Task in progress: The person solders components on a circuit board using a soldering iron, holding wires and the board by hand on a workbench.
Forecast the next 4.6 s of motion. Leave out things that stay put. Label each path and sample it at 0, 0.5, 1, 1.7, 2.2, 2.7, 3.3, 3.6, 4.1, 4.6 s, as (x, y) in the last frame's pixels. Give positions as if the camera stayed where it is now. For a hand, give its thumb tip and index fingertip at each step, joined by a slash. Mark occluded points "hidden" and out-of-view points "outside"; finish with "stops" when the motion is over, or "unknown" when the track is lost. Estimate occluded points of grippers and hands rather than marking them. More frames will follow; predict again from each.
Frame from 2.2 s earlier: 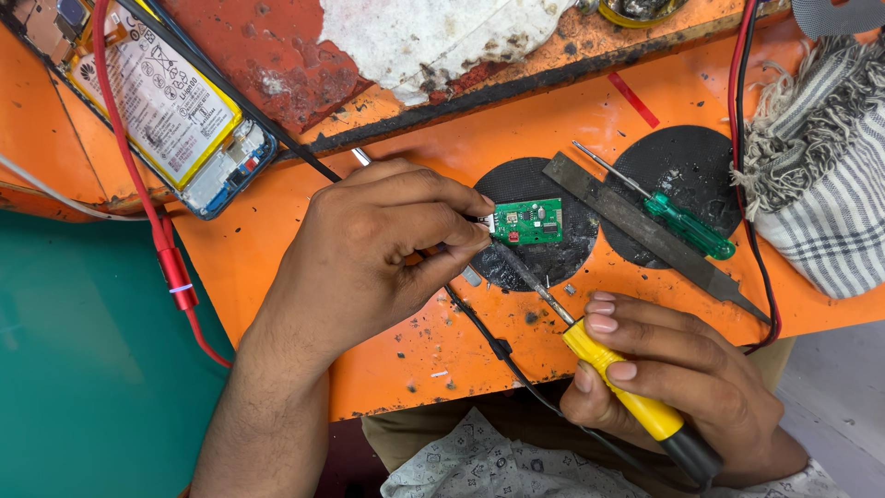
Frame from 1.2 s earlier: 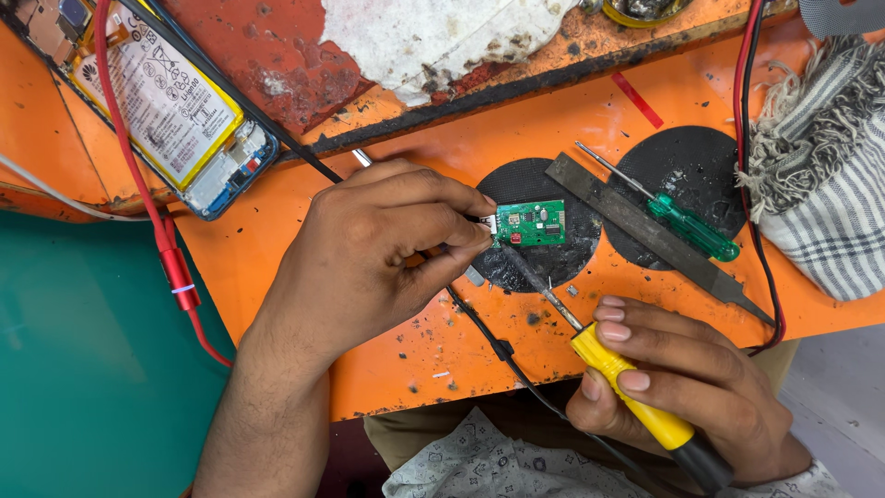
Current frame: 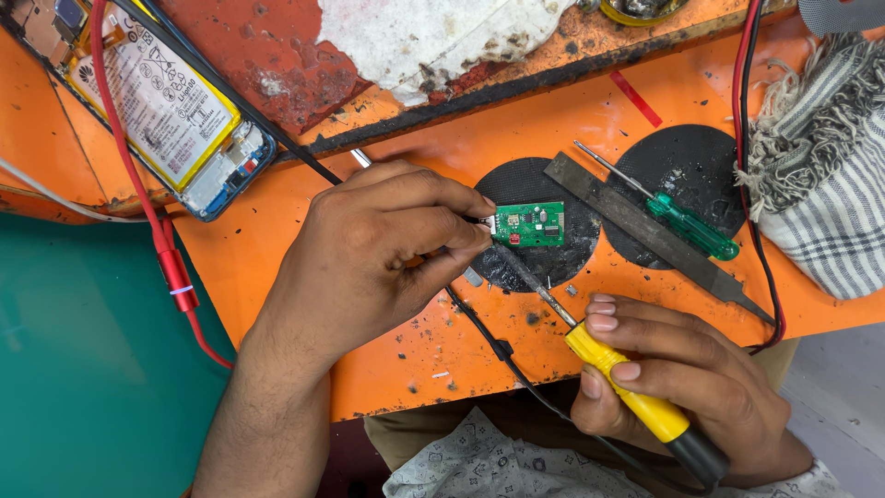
yellow-handled soldering iron: (606, 358) (625, 377) (660, 383) (611, 256) (652, 281) (631, 326) (650, 347) (631, 336) (619, 317) (601, 317)
left hand: (484, 253)/(475, 241) (484, 250)/(475, 241) (481, 248)/(468, 242) (484, 252)/(468, 247) (482, 242)/(467, 234) (532, 372)/(536, 359) (478, 271)/(469, 256) (485, 248)/(469, 235) (488, 245)/(465, 242) (481, 245)/(462, 239)
right hand: (579, 365)/(633, 353) (594, 383)/(656, 384) (632, 376)/(710, 387) (559, 302)/(577, 284) (575, 322)/(616, 309) (563, 378)/(624, 360) (615, 388)/(661, 359) (608, 362)/(637, 333) (605, 332)/(644, 308) (591, 325)/(630, 308)

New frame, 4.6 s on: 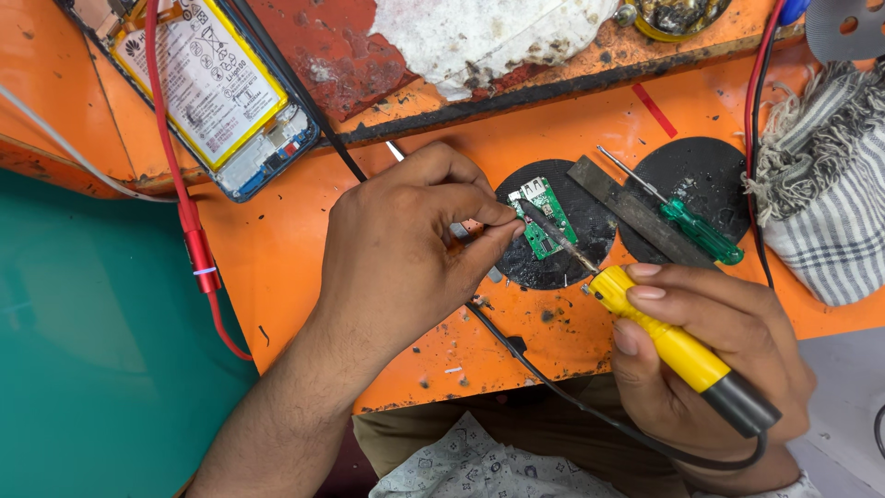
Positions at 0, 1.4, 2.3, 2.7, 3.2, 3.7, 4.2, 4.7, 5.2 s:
yellow-handled soldering iron: (631, 303) (677, 262) (819, 163) (858, 72) (872, 94) (715, 317) (672, 298) (665, 290) (660, 291)
small green circuit board: (542, 217) (542, 217) (568, 196) (571, 199) (567, 205) stops
left hand: (517, 231)/(498, 225) (539, 248)/(518, 244) (561, 257)/(547, 250) (562, 263)/(542, 259) (562, 265)/(547, 255) (532, 282)/(521, 281) (524, 296)/(521, 281) (516, 287)/(515, 285) (511, 291)/(523, 274)
right hand: (622, 309)/(658, 295) (672, 257)/(733, 270) (770, 219)/(824, 208) (813, 142)/(881, 91) (807, 162)/(871, 127) (732, 350)/(783, 307) (679, 324)/(724, 292) (668, 313)/(715, 282) (658, 309)/(716, 288)

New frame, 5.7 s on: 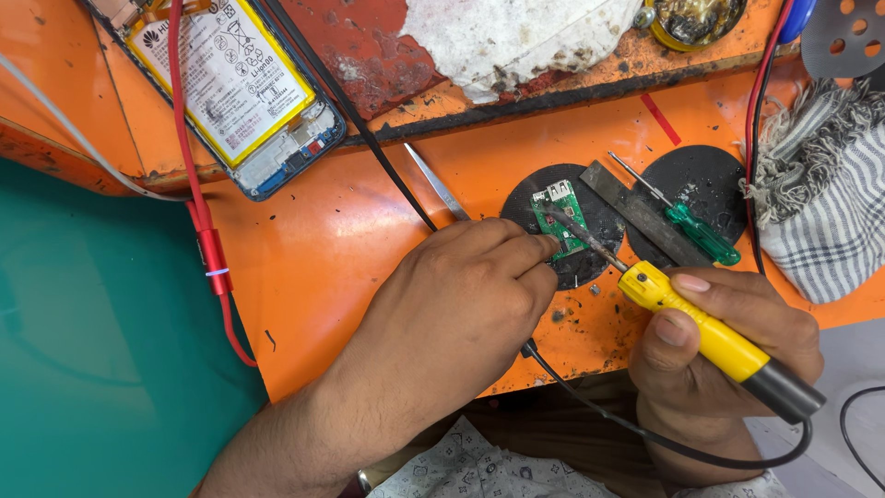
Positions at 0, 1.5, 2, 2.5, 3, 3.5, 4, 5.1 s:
yellow-handled soldering iron: (662, 299) (654, 301) (650, 304) (654, 301) (683, 313) (716, 346) (653, 353) (811, 205)
small green circuit board: (560, 219) (561, 219) (561, 220) (561, 220) (564, 223) (579, 218) stops
left hand: (522, 305)/(531, 291) (523, 307)/(530, 291) (523, 308)/(531, 288) (524, 307)/(530, 290) (521, 315)/(529, 291) (547, 264)/(529, 248) (564, 243)/(550, 232) (558, 228)/(553, 186)
right hand: (670, 314)/(709, 295) (655, 316)/(701, 294) (646, 323)/(690, 295) (652, 313)/(696, 291) (687, 339)/(732, 309) (696, 380)/(757, 364) (628, 359)/(652, 382) (792, 230)/(853, 206)

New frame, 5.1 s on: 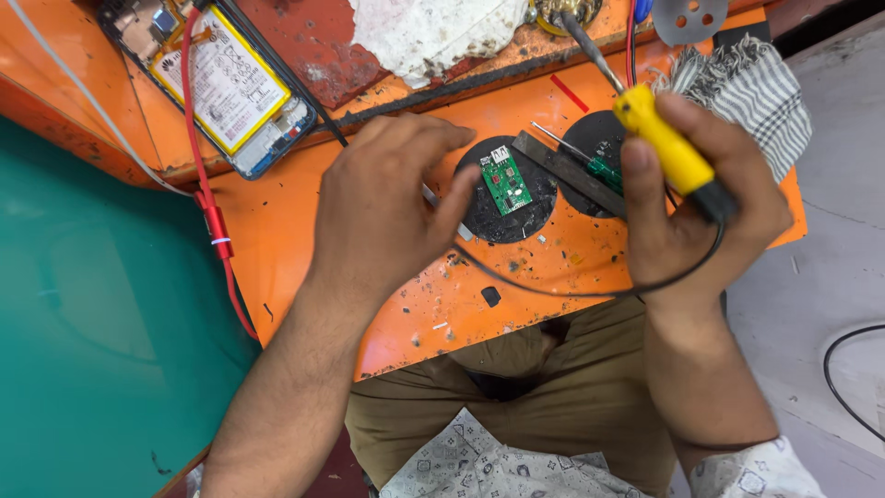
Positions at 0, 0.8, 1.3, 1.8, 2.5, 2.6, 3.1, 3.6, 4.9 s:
yellow-handled soldering iron: (644, 119) (622, 44) (654, 60) (646, 226) (594, 225) stops
left hand: (474, 172)/(464, 140) (500, 216)/(491, 142) (486, 207)/(503, 136) (506, 217)/(495, 171) (500, 211)/(497, 203) (496, 212)/(499, 199) (480, 214)/(497, 199) stops
right hand: (636, 139)/(674, 115) (632, 47)/(641, 28) (646, 88)/(665, 60) (625, 244)/(677, 224) (590, 232)/(616, 214) (586, 237)/(616, 211) (585, 232)/(614, 218) (584, 231)/(615, 217) (588, 241)/(624, 222)

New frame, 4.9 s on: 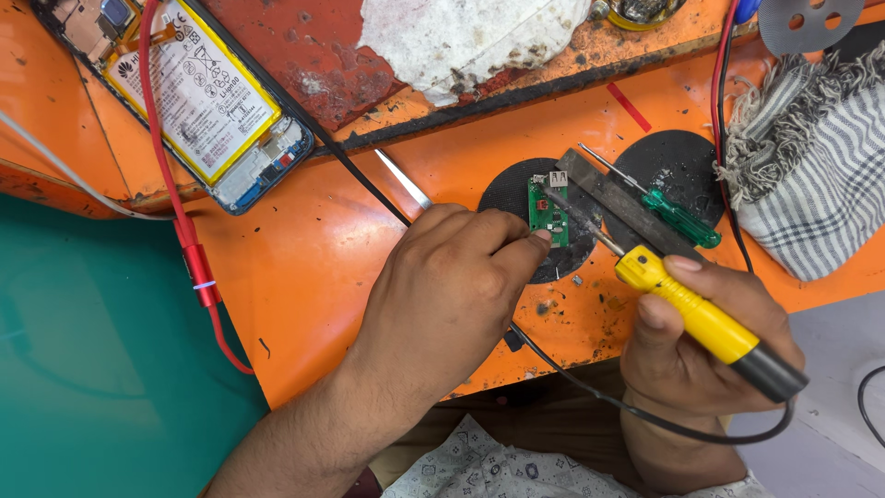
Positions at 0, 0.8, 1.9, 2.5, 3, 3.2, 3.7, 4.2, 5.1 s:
yellow-handled soldering iron: (655, 281) (643, 287) (645, 290) (644, 293) (651, 301) (670, 319) (635, 355) (747, 355) (671, 255)
small green circuit board: (549, 210) (547, 210) (548, 212) (547, 213) (548, 214) (551, 213) (559, 222) (580, 225) (583, 265)
left hand: (522, 264)/(539, 243) (514, 267)/(535, 244) (513, 269)/(531, 247) (518, 266)/(531, 245) (522, 264)/(531, 248) (529, 260)/(531, 250) (540, 262)/(537, 255) (539, 265)/(559, 250) (588, 315)/(611, 236)
right hand: (654, 306)/(695, 274) (640, 304)/(679, 283) (641, 306)/(687, 284) (628, 307)/(680, 289) (648, 313)/(694, 294) (660, 343)/(707, 330) (617, 357)/(639, 365) (728, 395)/(772, 351) (570, 305)/(662, 267)

